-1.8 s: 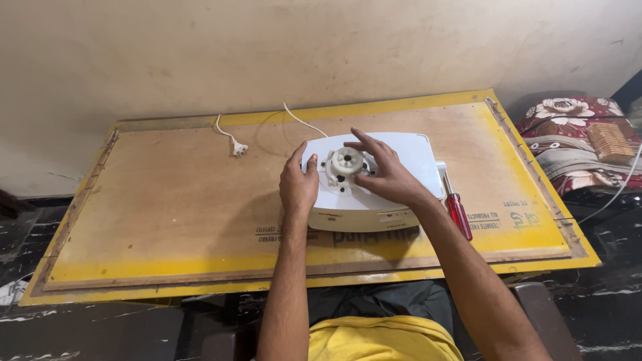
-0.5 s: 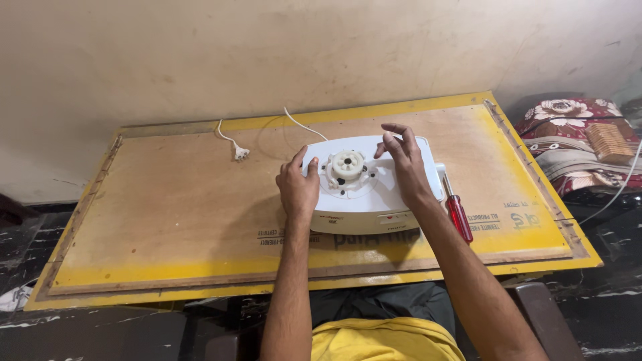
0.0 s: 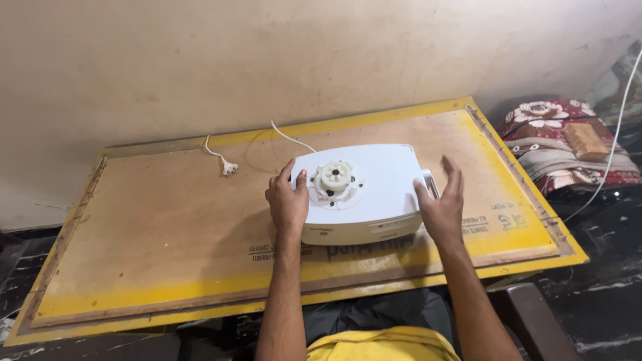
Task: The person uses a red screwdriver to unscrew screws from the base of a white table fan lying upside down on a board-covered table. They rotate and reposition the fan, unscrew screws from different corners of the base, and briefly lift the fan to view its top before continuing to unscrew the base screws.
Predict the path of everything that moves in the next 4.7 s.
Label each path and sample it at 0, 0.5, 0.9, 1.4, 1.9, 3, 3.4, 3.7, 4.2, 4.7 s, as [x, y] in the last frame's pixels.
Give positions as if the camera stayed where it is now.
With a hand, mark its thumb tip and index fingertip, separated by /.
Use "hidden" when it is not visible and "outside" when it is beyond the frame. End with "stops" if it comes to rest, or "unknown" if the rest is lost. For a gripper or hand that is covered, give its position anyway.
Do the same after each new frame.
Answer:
right hand: [416, 183]/[445, 160] [455, 185]/[442, 188] [442, 167]/[446, 151] [428, 165]/[428, 156] [419, 158]/[419, 153] [427, 198]/[430, 192] [444, 182]/[447, 169] [412, 135]/[413, 129] [419, 210]/[421, 192] [435, 200]/[433, 185]

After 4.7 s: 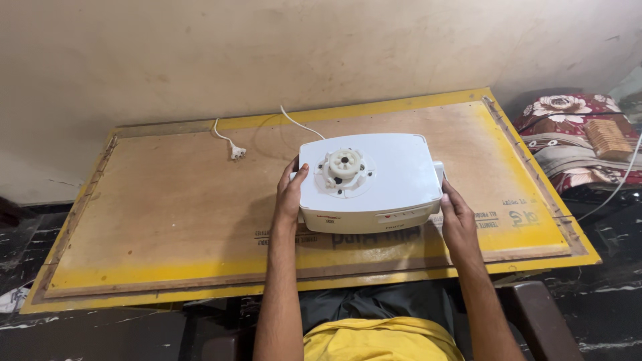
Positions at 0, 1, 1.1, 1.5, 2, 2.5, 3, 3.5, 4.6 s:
left hand: [306, 164]/[306, 152] [297, 171]/[306, 164] [296, 181]/[307, 174] [297, 203]/[307, 195] [297, 205]/[303, 196] [297, 204]/[304, 195] [285, 190]/[285, 178] [325, 174]/[304, 153] [329, 217]/[287, 182]
right hand: [444, 193]/[443, 177] [429, 201]/[431, 191] [428, 202]/[429, 190] [428, 203]/[427, 193] [433, 202]/[429, 194] [432, 204]/[430, 193] [436, 218]/[445, 196] [433, 238]/[450, 217] [415, 208]/[440, 179]

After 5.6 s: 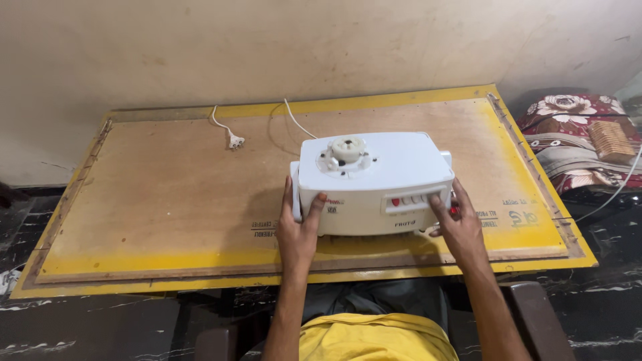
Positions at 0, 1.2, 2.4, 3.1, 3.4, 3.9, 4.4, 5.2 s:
white appliance body (fan base): [373, 183] [370, 142] [370, 137] [371, 137] [367, 137] [366, 139] [368, 167] [365, 158]
left hand: [323, 194]/[289, 178] [322, 158]/[310, 119] [309, 136]/[308, 101] [301, 140]/[304, 105] [300, 126]/[314, 99] [296, 112]/[316, 118] [299, 123]/[304, 151] [303, 134]/[303, 136]
right hand: [430, 198]/[453, 178] [429, 122]/[423, 121] [429, 111]/[418, 124] [445, 146]/[433, 123] [436, 132]/[427, 120] [438, 114]/[423, 114] [432, 120]/[431, 138] [432, 123]/[427, 131]

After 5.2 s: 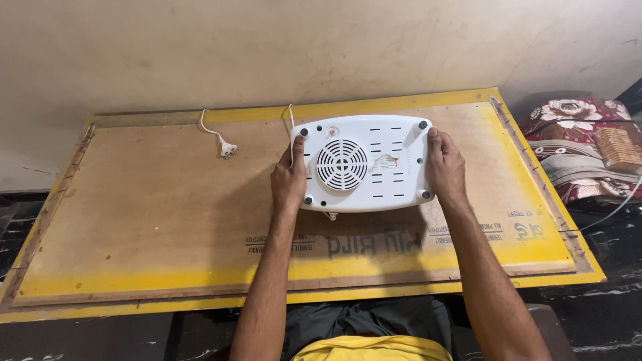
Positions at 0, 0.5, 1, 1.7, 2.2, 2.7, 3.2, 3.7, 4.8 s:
white appliance body (fan base): [363, 163] [360, 161] [361, 163] [358, 165] [359, 171] [356, 180] stops
red-handled screwdriver: hidden hidden [452, 208] [469, 211] [505, 192] [501, 200] [498, 208] [475, 201] [444, 179]
left hand: [299, 140]/[298, 141] [319, 140]/[296, 128] [316, 130]/[299, 127] [312, 131]/[294, 129] [308, 138]/[292, 135] [305, 145]/[291, 140] [302, 150]/[286, 144] [300, 151]/[285, 145] [306, 151]/[290, 146]
right hand: [433, 129]/[427, 136] [432, 139]/[425, 137] [442, 213]/[462, 197] [468, 219]/[488, 208] [508, 204]/[551, 198] [502, 221]/[566, 215] [492, 225]/[562, 222] [475, 216]/[531, 210] [443, 202]/[465, 182]

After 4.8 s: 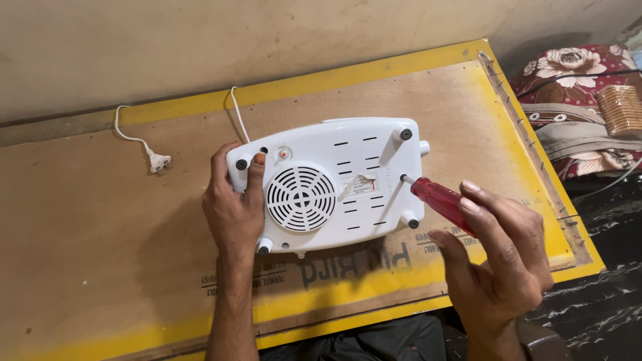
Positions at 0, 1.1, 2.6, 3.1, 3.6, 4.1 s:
white appliance body (fan base): [329, 186] [331, 181] [331, 168] [329, 164] [331, 160] [333, 156]
red-handled screwdriver: [439, 200] [436, 197] [433, 176] [426, 163] stops
left hand: [261, 156]/[241, 148] [263, 151]/[243, 145] [264, 138]/[245, 134] [263, 135]/[243, 132] [265, 130]/[244, 129] [267, 127]/[245, 125]
right hand: [437, 217]/[465, 196] [427, 227]/[464, 202] [434, 179]/[466, 181] [431, 166]/[452, 152] [425, 163]/[444, 147] [434, 167]/[442, 142]

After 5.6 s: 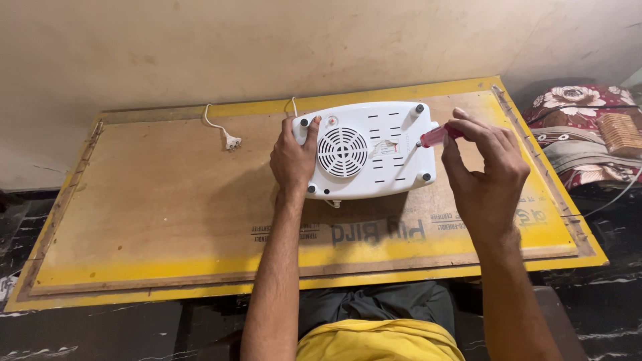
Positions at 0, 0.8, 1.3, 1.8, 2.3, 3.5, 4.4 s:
left hand: [319, 120]/[299, 121] [318, 120]/[300, 119] [318, 120]/[299, 120] [318, 120]/[301, 121] [318, 120]/[299, 119] [316, 140]/[297, 117] [316, 140]/[294, 119]

